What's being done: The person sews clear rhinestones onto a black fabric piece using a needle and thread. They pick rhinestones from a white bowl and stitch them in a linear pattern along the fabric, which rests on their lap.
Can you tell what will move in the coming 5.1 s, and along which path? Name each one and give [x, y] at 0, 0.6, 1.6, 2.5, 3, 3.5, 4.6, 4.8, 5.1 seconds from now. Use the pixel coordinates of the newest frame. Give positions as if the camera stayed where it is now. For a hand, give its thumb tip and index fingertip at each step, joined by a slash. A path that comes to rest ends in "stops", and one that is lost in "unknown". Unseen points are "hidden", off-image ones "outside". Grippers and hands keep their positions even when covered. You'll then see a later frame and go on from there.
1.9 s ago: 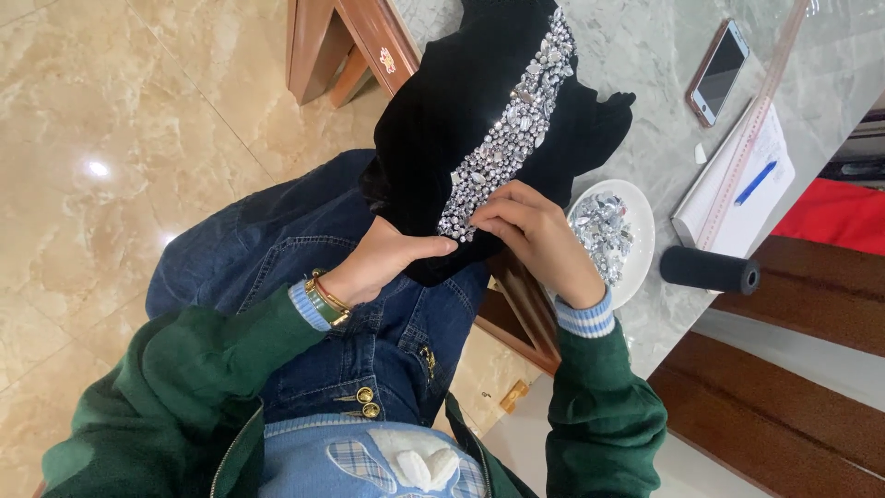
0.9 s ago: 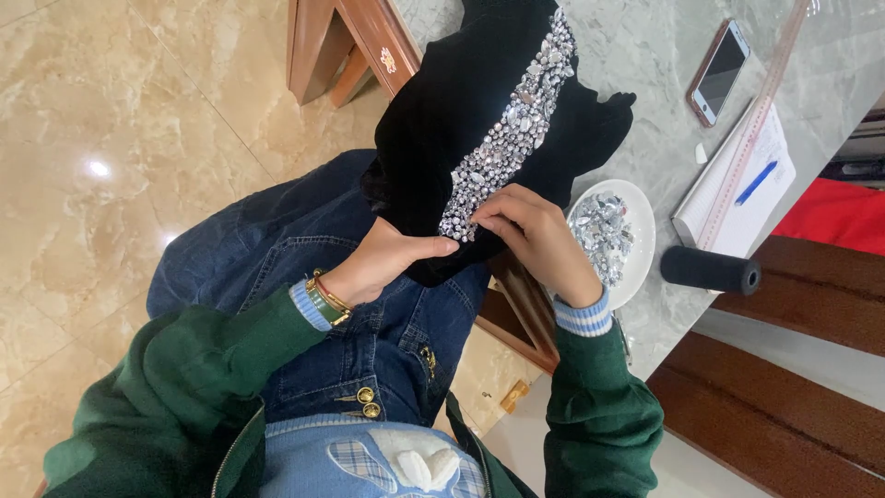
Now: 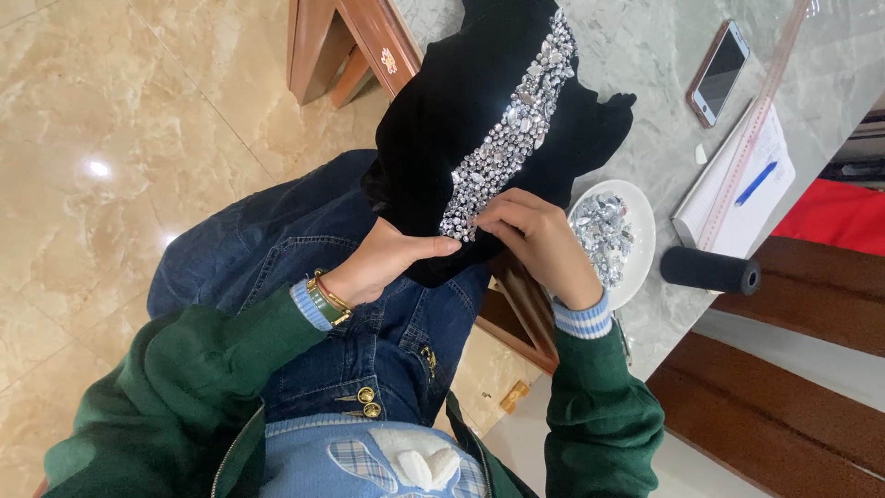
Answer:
sewing needle: [473, 228] hidden hidden hidden [465, 262] [456, 246] [462, 248] stops
left hand: [471, 245]/[436, 198] [475, 234]/[445, 199] [448, 234]/[448, 221] [450, 233]/[446, 211] [469, 237]/[435, 208] [465, 231]/[438, 210] [474, 236]/[448, 221] stops
right hand: [478, 223]/[473, 224] [464, 250]/[459, 235] [434, 344]/[433, 342] [480, 369]/[473, 368] [467, 277]/[472, 270] [457, 257]/[459, 251] [463, 257]/[465, 250] stops

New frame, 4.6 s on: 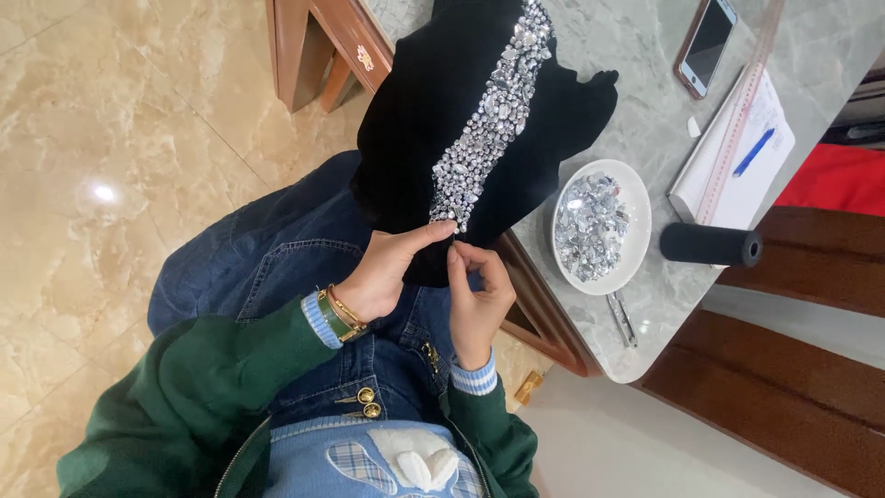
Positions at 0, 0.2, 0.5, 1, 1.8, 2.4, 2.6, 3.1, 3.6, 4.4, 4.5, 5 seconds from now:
sewing needle: [454, 238] [457, 238] [457, 238] [458, 237] [457, 237] [458, 238] [460, 238] [463, 238] [469, 228] [481, 210] hidden hidden
left hand: [463, 225]/[439, 212] [466, 228]/[442, 214] [467, 224]/[441, 211] [474, 218]/[444, 213] [474, 217]/[447, 215] [476, 219]/[453, 219] [472, 221]/[454, 222] [477, 230]/[455, 225] [469, 233]/[437, 216] [467, 238]/[429, 207] [467, 237]/[426, 208] [439, 235]/[432, 219]
right hand: [455, 247]/[457, 240] [459, 249]/[460, 242] [460, 250]/[460, 243] [460, 248]/[460, 241] [458, 249]/[458, 242] [460, 249]/[474, 229] [462, 249]/[468, 227] [464, 243]/[468, 229] [474, 237]/[470, 222] [495, 205]/[489, 210] [533, 207]/[520, 213] outside

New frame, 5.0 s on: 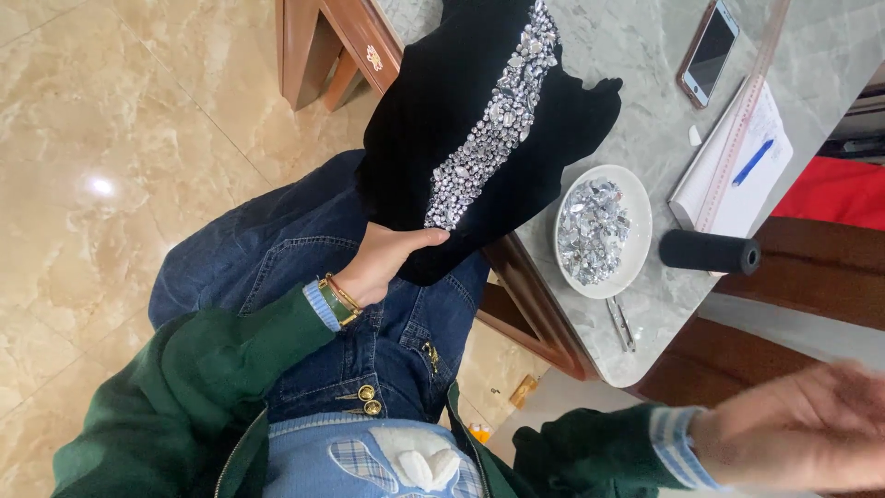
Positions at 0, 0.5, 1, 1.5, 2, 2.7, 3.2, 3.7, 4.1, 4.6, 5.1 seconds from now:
black fabric with rhinestone band: [481, 133] [483, 133] [485, 136] [487, 136] [488, 134] [489, 131] [494, 137] [493, 148] [487, 146] [534, 126] [501, 116]
sewing needle: hidden hidden hidden [489, 247] [501, 230] [477, 219] hidden hidden hidden hidden hidden
left hand: [447, 234]/[439, 219] [450, 236]/[447, 214] [443, 243]/[441, 241] [475, 244]/[441, 213] [464, 244]/[435, 206] [477, 228]/[451, 201] [437, 180]/[487, 209] [444, 223]/[464, 225] [432, 219]/[450, 211] [478, 211]/[503, 200] [461, 205]/[467, 203]

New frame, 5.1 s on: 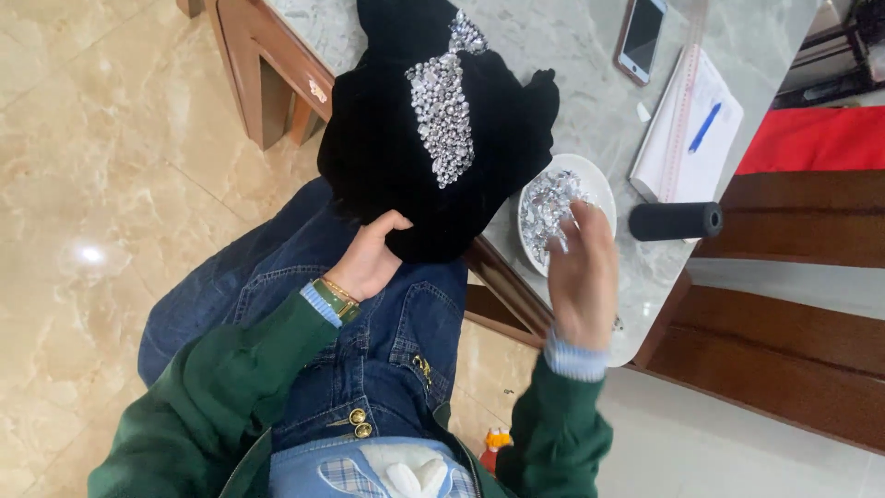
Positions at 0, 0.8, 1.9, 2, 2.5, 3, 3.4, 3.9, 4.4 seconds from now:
left hand: [415, 215]/[421, 212] [427, 196]/[435, 194] [432, 174]/[447, 173] [435, 174]/[449, 174] [438, 196]/[446, 195] [429, 206]/[434, 204] [428, 201]/[429, 194] [446, 179]/[438, 184] [460, 187]/[443, 189]
right hand: [591, 218]/[585, 210] [656, 387]/[651, 385] [507, 307]/[506, 316] [507, 307]/[505, 307] [507, 308]/[503, 308] [503, 306]/[500, 306] [533, 296]/[536, 295] [591, 276]/[590, 267] [551, 255]/[551, 251]

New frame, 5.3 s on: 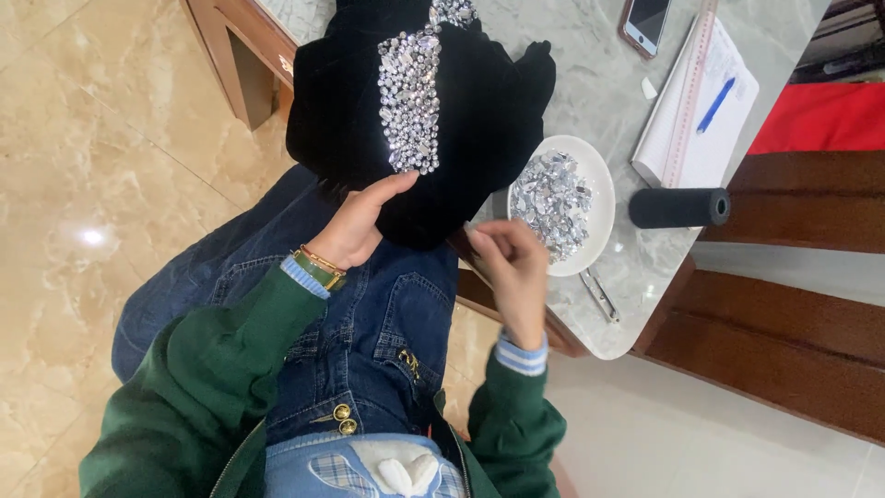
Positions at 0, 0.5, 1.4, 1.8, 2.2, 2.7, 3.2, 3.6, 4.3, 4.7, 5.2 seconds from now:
clear rhinestone: [469, 225] [438, 179] [432, 178] [432, 176] [428, 175] [427, 178] [425, 175] [426, 176] [429, 180] stops
left hand: [421, 170]/[422, 183] [414, 173]/[416, 189] [432, 183]/[425, 184] [434, 177]/[424, 179] [419, 181]/[415, 184] [421, 184]/[422, 182] [426, 186]/[425, 182] [430, 183]/[423, 180] stops
right hand: [471, 230]/[476, 226] [437, 178]/[435, 189] [434, 178]/[428, 190] [437, 180]/[441, 184] [429, 180]/[435, 165] [434, 186]/[435, 172] [437, 186]/[437, 173] [453, 179]/[459, 158] [444, 168]/[445, 172] [454, 170]/[456, 176] [455, 172]/[455, 176]

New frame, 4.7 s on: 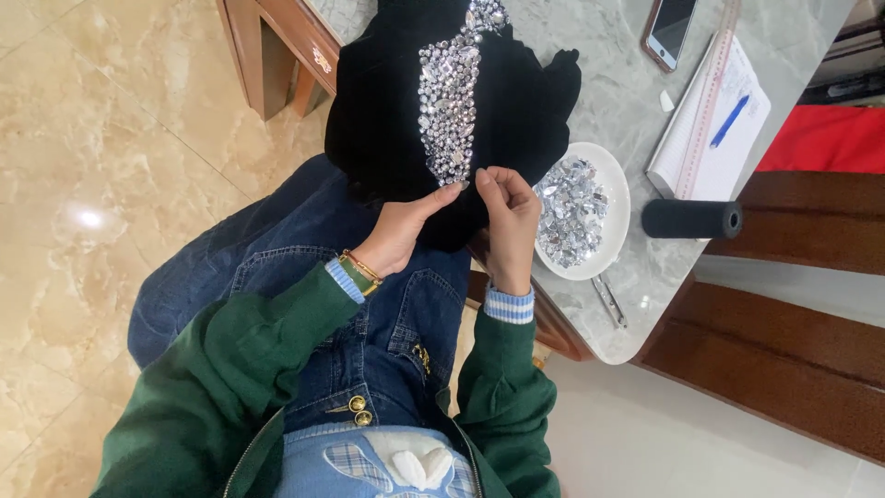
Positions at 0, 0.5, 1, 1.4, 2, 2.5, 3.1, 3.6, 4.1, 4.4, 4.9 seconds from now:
left hand: [464, 192]/[454, 184] [465, 186]/[453, 186] [465, 191]/[454, 184] [464, 190]/[455, 189] [465, 190]/[453, 190] [464, 193]/[451, 188] [464, 197]/[456, 193] [460, 200]/[451, 190] [453, 197]/[447, 189] [448, 177]/[450, 183] [461, 175]/[459, 193]
right hand: [482, 170]/[482, 176] [483, 172]/[481, 177] [470, 184]/[479, 183] [477, 179]/[480, 179] [481, 178]/[480, 174] [456, 205]/[470, 195] [460, 211]/[459, 209] [474, 186]/[471, 184] [598, 239]/[601, 235] [534, 260]/[530, 249] [399, 255]/[390, 251]

